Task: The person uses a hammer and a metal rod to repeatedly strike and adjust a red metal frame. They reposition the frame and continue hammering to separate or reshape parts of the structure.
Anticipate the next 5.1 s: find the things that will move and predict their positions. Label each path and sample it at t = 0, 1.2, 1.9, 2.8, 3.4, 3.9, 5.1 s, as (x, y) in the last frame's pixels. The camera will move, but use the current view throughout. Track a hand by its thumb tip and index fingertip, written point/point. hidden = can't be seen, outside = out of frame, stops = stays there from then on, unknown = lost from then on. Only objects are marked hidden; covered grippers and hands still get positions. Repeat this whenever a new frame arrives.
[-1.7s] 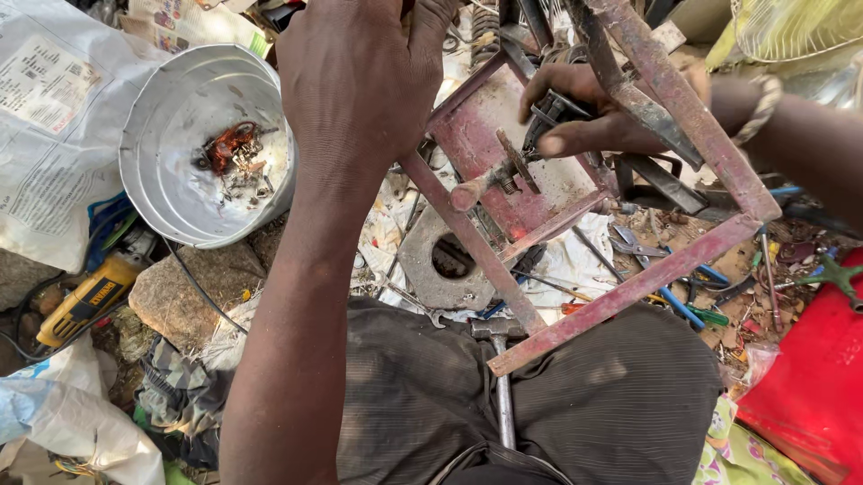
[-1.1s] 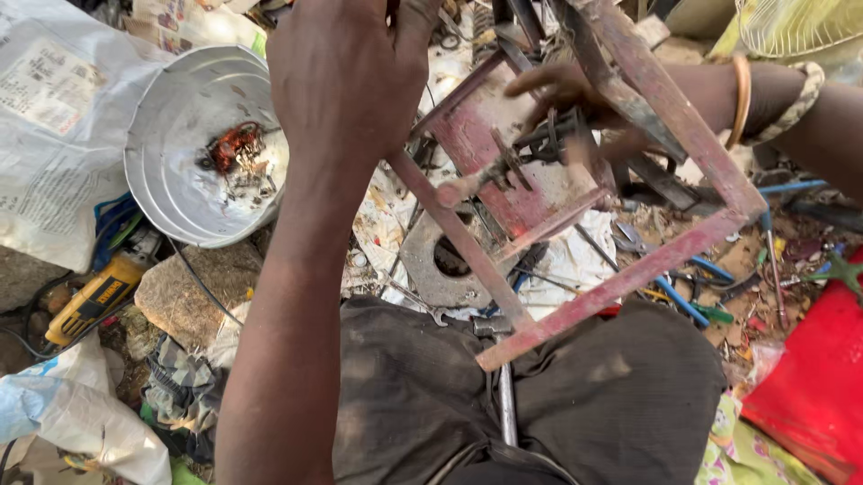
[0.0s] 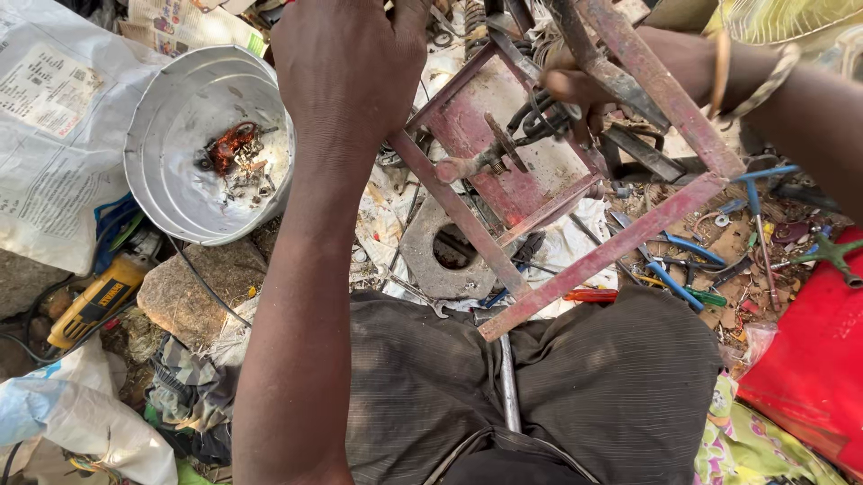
black stove burner head: (553, 115) (553, 111) (544, 108) (547, 99) (537, 97) (545, 118) (545, 120)
left hand: outside outside outside outside outside/(385, 26) outside/(386, 27) outside
right hand: (550, 120)/(524, 100) (555, 131)/(522, 74) (561, 125)/(550, 85) (555, 108)/(542, 79) (558, 109)/(532, 72) (554, 134)/(522, 91) (556, 116)/(525, 79)

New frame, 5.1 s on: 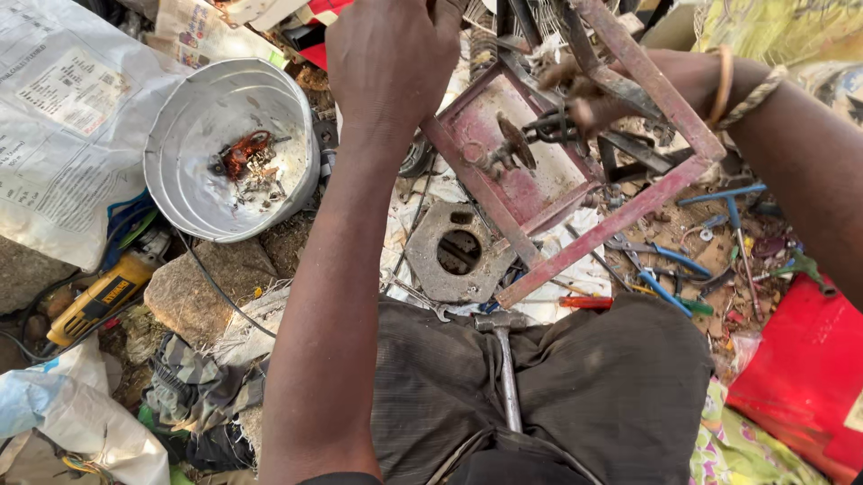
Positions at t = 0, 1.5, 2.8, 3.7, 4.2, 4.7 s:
red metal stove frame with tank: (556, 141) (556, 145) (520, 169) (624, 189) (661, 180) (534, 136)
black stove burner head: (560, 124) (559, 112) hidden hidden (257, 193) (257, 193)
small round metal burner cup: (515, 140) (515, 140) (515, 140) (515, 140) (472, 222) (333, 344)
left hand: outside/(427, 6) outside (439, 203)/(414, 187) (362, 379)/(355, 362) (469, 230)/(456, 200) (375, 317)/(364, 299)
right hand: (571, 119)/(540, 88) (556, 114)/(552, 107) (518, 285)/(537, 257) (498, 328)/(489, 316) (862, 293)/(821, 242) (655, 211)/(633, 209)

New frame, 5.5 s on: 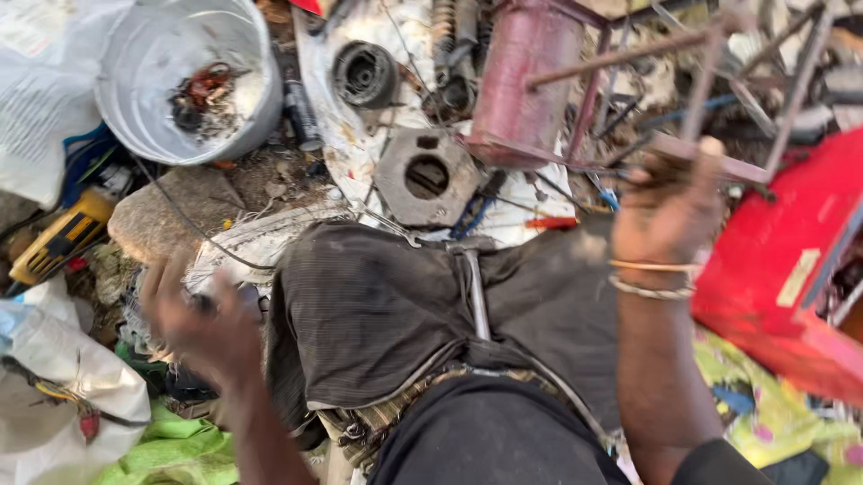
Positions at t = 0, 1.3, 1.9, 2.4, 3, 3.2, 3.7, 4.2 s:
red metal stove frame with tank: (607, 88) (588, 110) (448, 75) (346, 65) (348, 71) (366, 84) (360, 99) (378, 97)
whitish plastic part: hidden hidden hidden (499, 161) (523, 153) (541, 176) (559, 210) (542, 272)
left hand: (226, 269)/(192, 262) (594, 256)/(579, 229) (471, 130)/(429, 131) (278, 157)/(274, 184) (255, 209)/(261, 229) (289, 219)/(291, 234) (323, 228)/(315, 230) (329, 240)/(324, 241)
right hand: (722, 149)/(694, 150) (572, 247)/(568, 240) (562, 152)/(563, 147) (494, 151)/(493, 143) (519, 178)/(516, 168) (543, 200)/(537, 193) (583, 217)/(573, 213) (570, 267)/(569, 254)

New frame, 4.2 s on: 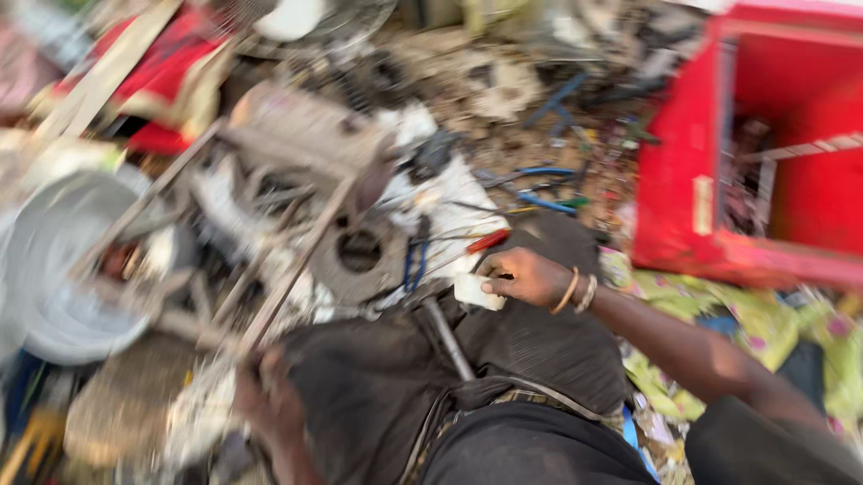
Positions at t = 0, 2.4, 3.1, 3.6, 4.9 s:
red metal stove frame with tank: (256, 209) (338, 182) (357, 183) (351, 193) (340, 191)
small steel wrench: (352, 315) (352, 315) (352, 315) (394, 325) hidden
left hand: (267, 355)/(268, 355) (182, 239)/(198, 253) (199, 225)/(213, 230) (189, 213)/(203, 225) (190, 208)/(206, 220)
right hand: (499, 276)/(495, 263) (374, 119)/(376, 104) (347, 306)/(337, 296) (426, 305)/(407, 297) (483, 231)/(486, 229)

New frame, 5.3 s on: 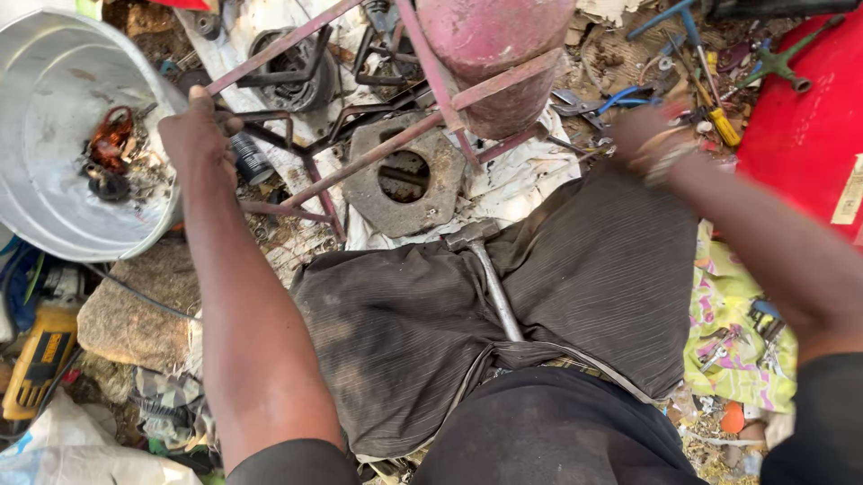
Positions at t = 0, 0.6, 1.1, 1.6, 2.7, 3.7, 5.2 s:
red metal stove frame with tank: (398, 88) (408, 96) (430, 103) (436, 106) (447, 149) (444, 136) (440, 127)
red-handled screwdriver: (593, 173) (727, 130) (727, 130) hidden hidden hidden hidden
left hand: (200, 90)/(219, 106) (203, 123)/(229, 156) (222, 158)/(257, 190) (209, 112)/(245, 142) (232, 145)/(253, 177) (232, 138)/(252, 179) (234, 130)/(262, 162)
right hand: (611, 141)/(615, 137) (514, 62)/outside (521, 48)/outside (543, 97)/(613, 31) (489, 38)/(495, 35) outside outside

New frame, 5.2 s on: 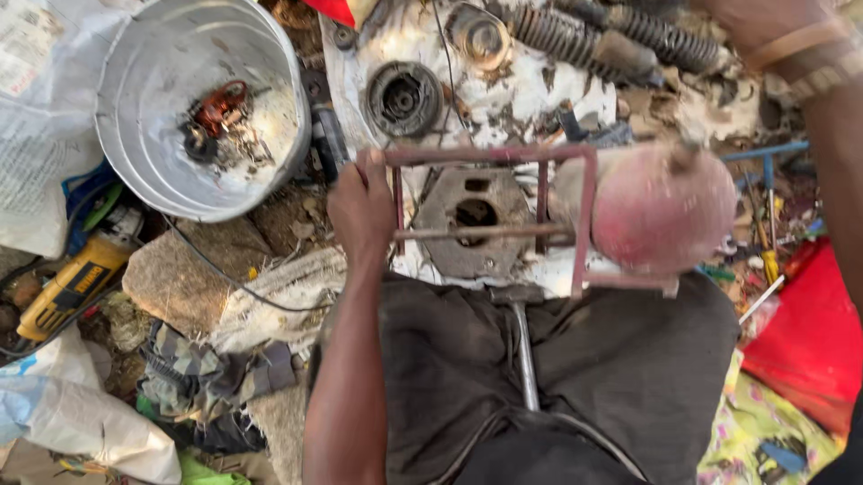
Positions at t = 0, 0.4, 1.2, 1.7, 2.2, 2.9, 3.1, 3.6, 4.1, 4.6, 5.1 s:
red metal stove frame with tank: (560, 213) (545, 168) (507, 136) (517, 118) (521, 138) (503, 127) (508, 146) (525, 121) (521, 130) (521, 130) (531, 72)
steel hammer: (522, 344) (522, 344) (522, 344) (522, 344) (522, 344) (529, 334) (526, 337) (538, 296) (590, 286) (593, 234) (495, 177)
small dark gray motor part: (607, 136) (607, 136) (607, 136) (637, 142) (809, 157) (766, 135) (753, 128) (716, 109) (716, 109) (716, 109) hidden
left hand: (371, 155)/(378, 188) (345, 122)/(354, 164) (327, 128)/(342, 154) (320, 127)/(336, 150) (320, 128)/(329, 161) (326, 118)/(302, 106) (335, 127)/(305, 118) (329, 98)/(294, 79) (496, 448)/(501, 428) (368, 170)/(330, 165) (368, 112)/(325, 100)
right hand: (715, 34)/(725, 31) (716, 140)/(713, 104) (647, 106)/(653, 94) (635, 146)/(645, 127) (750, 161)/(761, 165) (565, 383)/(572, 362) (529, 378)/(539, 324) (539, 317)/(539, 311) (560, 309)/(561, 293) (577, 277)/(592, 262) (515, 196)/(521, 189)

